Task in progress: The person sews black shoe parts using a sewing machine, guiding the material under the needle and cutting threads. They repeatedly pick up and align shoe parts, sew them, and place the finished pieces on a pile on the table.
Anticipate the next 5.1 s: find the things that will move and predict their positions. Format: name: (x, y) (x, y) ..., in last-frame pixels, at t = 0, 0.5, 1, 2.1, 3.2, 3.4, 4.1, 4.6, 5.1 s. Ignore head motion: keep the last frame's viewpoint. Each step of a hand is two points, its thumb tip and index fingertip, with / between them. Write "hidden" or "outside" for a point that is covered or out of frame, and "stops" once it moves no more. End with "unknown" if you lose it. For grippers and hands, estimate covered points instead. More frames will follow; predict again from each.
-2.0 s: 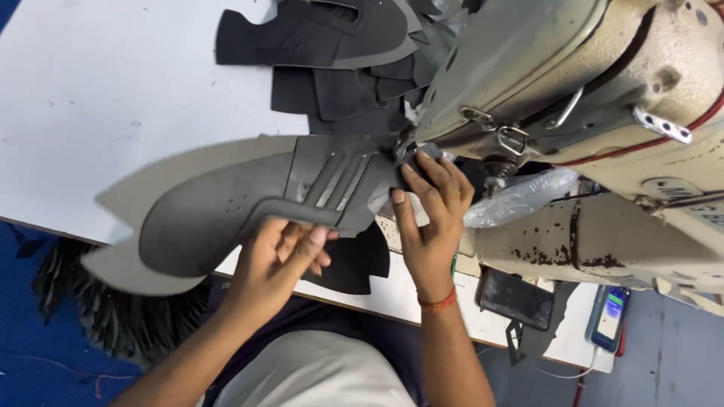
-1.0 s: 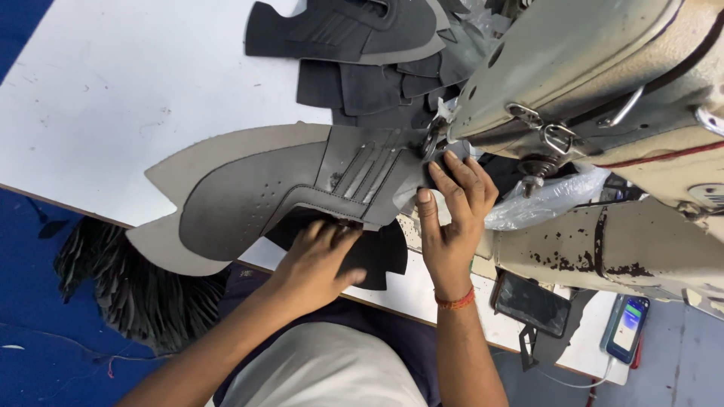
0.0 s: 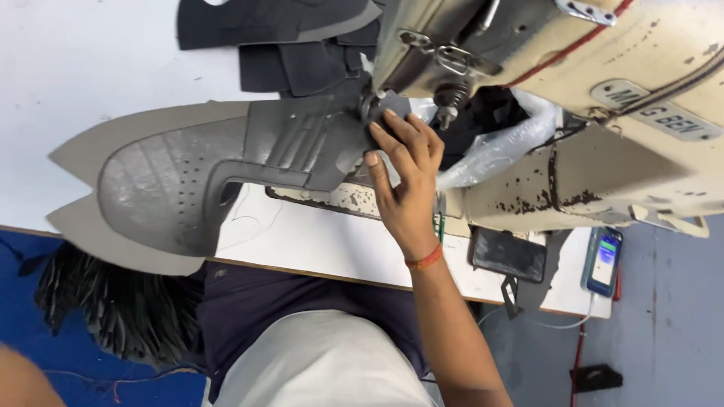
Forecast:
black shoe upper with grey toe border: (221, 158) (303, 239) (296, 232) (289, 190) (266, 176) (262, 158) (258, 83) (261, 75) (310, 40)
left hand: (227, 236)/(224, 131) (323, 186)/(316, 193) (336, 155)/(326, 157) (328, 137)/(321, 125) (344, 196)/(340, 187) (343, 168)/(335, 172) (331, 120)/(334, 131) (335, 121)/(328, 140) (276, 123)/(256, 98)
right hand: (367, 153)/(372, 127) (376, 160)/(374, 139) (364, 162)/(361, 141) (357, 168)/(364, 132) (344, 174)/(367, 142) (351, 174)/(370, 143) (370, 173)/(356, 142) (589, 234)/(624, 240) (604, 220)/(650, 234)

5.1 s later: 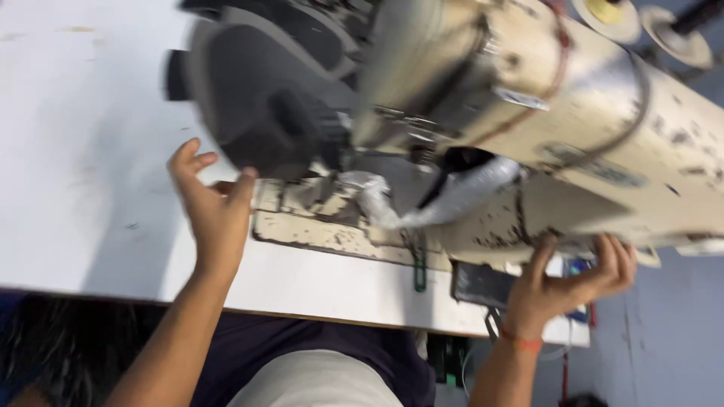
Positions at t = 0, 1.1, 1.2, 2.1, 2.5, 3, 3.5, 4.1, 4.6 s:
left hand: (257, 162)/(238, 141) outside outside (132, 356)/(118, 354) (116, 338)/(100, 329) (114, 323)/(109, 304) (10, 318)/(3, 308) (117, 352)/(114, 341) (127, 354)/(108, 332)
right hand: (552, 226)/(589, 234) (205, 351)/(168, 314) (184, 348)/(146, 308) (24, 280)/outside (21, 272)/outside (21, 270)/outside (26, 270)/outside stops

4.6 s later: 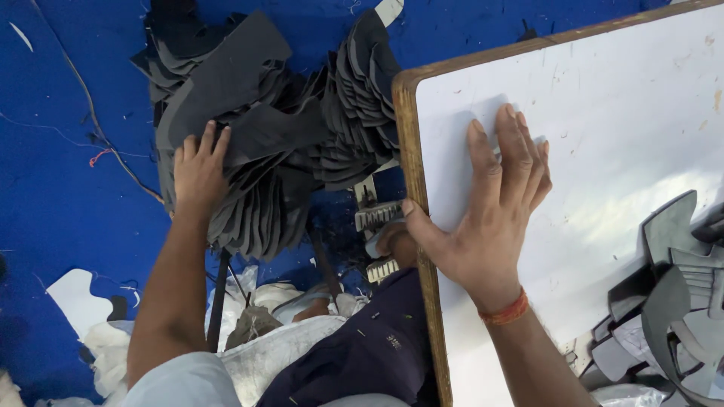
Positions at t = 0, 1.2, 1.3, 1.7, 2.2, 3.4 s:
stack of black fabric shoe pieces: (175, 47) (172, 60) (171, 61) (168, 59) (160, 57) (175, 201)
left hand: (218, 168)/(226, 127) (249, 98)/(246, 58) (243, 89)/(236, 60) (227, 102)/(212, 70) (213, 86)/(202, 48) (149, 250)/(108, 234)
right hand: (408, 202)/(475, 126) (409, 195)/(484, 116) (412, 196)/(486, 117) (413, 199)/(488, 123) (413, 201)/(489, 130) (411, 236)/(459, 184)

